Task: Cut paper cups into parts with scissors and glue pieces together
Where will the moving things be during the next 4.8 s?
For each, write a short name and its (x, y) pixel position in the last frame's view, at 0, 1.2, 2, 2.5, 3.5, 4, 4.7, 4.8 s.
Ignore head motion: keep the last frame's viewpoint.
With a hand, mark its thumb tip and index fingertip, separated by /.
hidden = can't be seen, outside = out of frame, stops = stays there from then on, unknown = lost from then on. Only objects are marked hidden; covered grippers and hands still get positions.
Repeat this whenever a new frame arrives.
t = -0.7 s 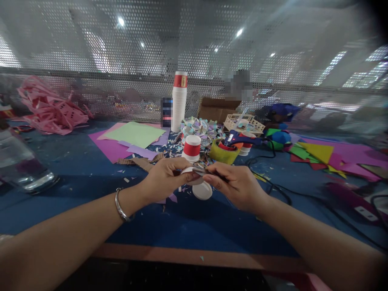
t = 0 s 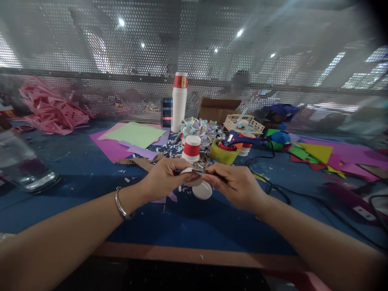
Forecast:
white paper cup base: (192, 177) (190, 177) (190, 178) (189, 178) (187, 189) (187, 173) stops
left hand: (199, 177)/(196, 181) (197, 178)/(190, 185) (197, 179)/(190, 185) (197, 179)/(190, 185) (200, 191)/(199, 192) (196, 176)/(189, 184) (197, 178)/(180, 188) (198, 179)/(180, 189)
right hand: (204, 177)/(208, 183) (202, 178)/(208, 186) (203, 180)/(208, 186) (203, 179)/(209, 187) (201, 177)/(203, 179) (201, 172)/(201, 166) (199, 183)/(203, 182) (199, 183)/(204, 183)

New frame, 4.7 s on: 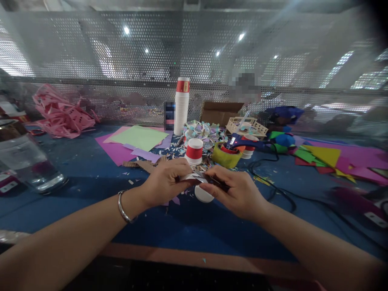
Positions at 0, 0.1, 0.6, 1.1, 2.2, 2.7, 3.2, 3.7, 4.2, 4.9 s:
white paper cup base: (191, 178) (191, 178) (189, 175) (193, 180) (197, 182) (198, 187) (190, 164) stops
small metal scissors: (209, 178) (209, 178) (214, 168) (210, 171) (216, 173) (214, 169) (206, 172) (205, 177) stops
left hand: (199, 181)/(183, 190) (200, 181)/(183, 191) (200, 174)/(194, 176) (201, 176)/(190, 172) (202, 168)/(203, 177) (201, 188)/(206, 175) (195, 178)/(197, 154) stops
right hand: (201, 186)/(206, 185) (201, 186)/(207, 186) (207, 171)/(213, 177) (201, 177)/(205, 179) (203, 177)/(206, 179) (209, 172)/(207, 174) (203, 176)/(204, 182) (202, 181)/(206, 187) (203, 182)/(208, 189) (204, 182)/(208, 190)

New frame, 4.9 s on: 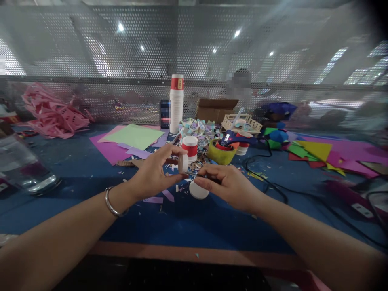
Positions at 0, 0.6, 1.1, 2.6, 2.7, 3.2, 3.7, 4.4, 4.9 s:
white paper cup base: (183, 163) (185, 167) (183, 166) (184, 187) (183, 187) (184, 184) (183, 171) (185, 177) (186, 178)
small metal scissors: (199, 176) (201, 171) (202, 169) (205, 174) (205, 174) (202, 171) (205, 168) (205, 178) (205, 180)
left hand: (187, 176)/(188, 154) (186, 179)/(194, 158) (188, 175)/(192, 156) (194, 187)/(190, 189) (194, 187)/(189, 189) (196, 188)/(187, 196) (190, 172)/(192, 174) (192, 182)/(191, 185) (194, 182)/(190, 185)
right hand: (196, 179)/(201, 186) (196, 175)/(203, 186) (198, 172)/(206, 182) (190, 181)/(198, 184) (190, 181)/(198, 184) (193, 182)/(198, 184) (200, 173)/(199, 169) (196, 185)/(203, 183) (197, 186)/(208, 188)

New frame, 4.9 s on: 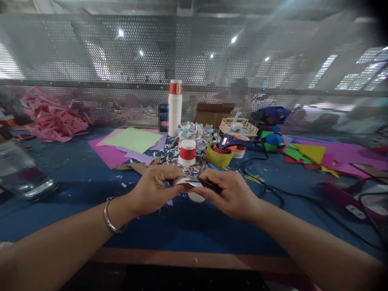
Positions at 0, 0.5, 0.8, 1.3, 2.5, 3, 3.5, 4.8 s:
white paper cup base: (184, 182) (185, 183) (184, 183) (185, 184) (183, 185) (186, 187) (183, 187) (181, 173)
small metal scissors: (203, 184) (202, 181) (201, 181) (201, 180) (196, 178) (197, 177) hidden (203, 177)
left hand: (192, 185)/(188, 189) (192, 185)/(191, 188) (192, 185)/(188, 190) (192, 184)/(190, 187) (195, 187)/(184, 192) (197, 187)/(180, 193) (195, 184)/(187, 192) (182, 175)/(186, 176)
right hand: (195, 189)/(206, 192) (194, 186)/(208, 193) (193, 186)/(206, 192) (194, 184)/(206, 194) (191, 181)/(204, 193) (191, 181)/(204, 192) (194, 174)/(207, 188) (192, 183)/(197, 176)

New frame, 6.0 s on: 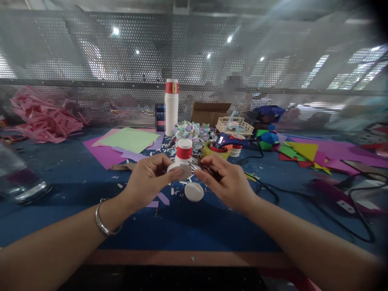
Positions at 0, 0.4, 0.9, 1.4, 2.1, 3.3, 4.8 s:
white paper cup base: (179, 171) (177, 171) (177, 168) (179, 172) (177, 181) (179, 184) (164, 181)
small metal scissors: (205, 168) (204, 168) (202, 170) (199, 176) (198, 174) (199, 174) (208, 166)
left hand: (185, 172)/(175, 174) (182, 167)/(177, 168) (181, 170)/(169, 172) (187, 176)/(176, 176) (182, 171)/(184, 180) (184, 172)/(186, 179) (170, 160)/(168, 165)
right hand: (196, 172)/(202, 171) (194, 172)/(200, 171) (194, 175)/(199, 174) (190, 185)/(194, 180) (192, 180)/(195, 177) (195, 180)/(197, 179) (196, 167)/(204, 168)

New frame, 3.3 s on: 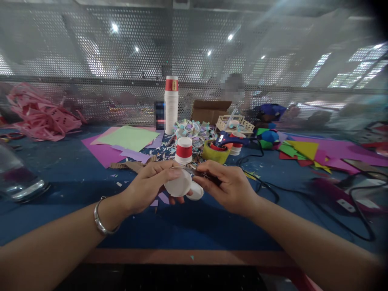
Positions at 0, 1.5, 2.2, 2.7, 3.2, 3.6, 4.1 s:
white paper cup base: (178, 183) (164, 180) (164, 180) (164, 180) (176, 172) (184, 169) (184, 167)
white paper cup base: (195, 191) (195, 191) (189, 185) (194, 170) (190, 173) (192, 171) (192, 169)
small metal scissors: (199, 173) (208, 165) (201, 168) (209, 165) stops
left hand: (183, 171)/(186, 178) (170, 159)/(167, 163) (181, 176)/(179, 180) (162, 170)/(159, 171) (172, 165)/(168, 166) (185, 169)/(186, 157) (186, 174)/(189, 154)
right hand: (195, 179)/(197, 178) (196, 166)/(204, 167) (189, 174)/(198, 173) (197, 168)/(199, 169) (193, 169)/(195, 171) (193, 170)/(195, 168) (195, 169)/(195, 164)

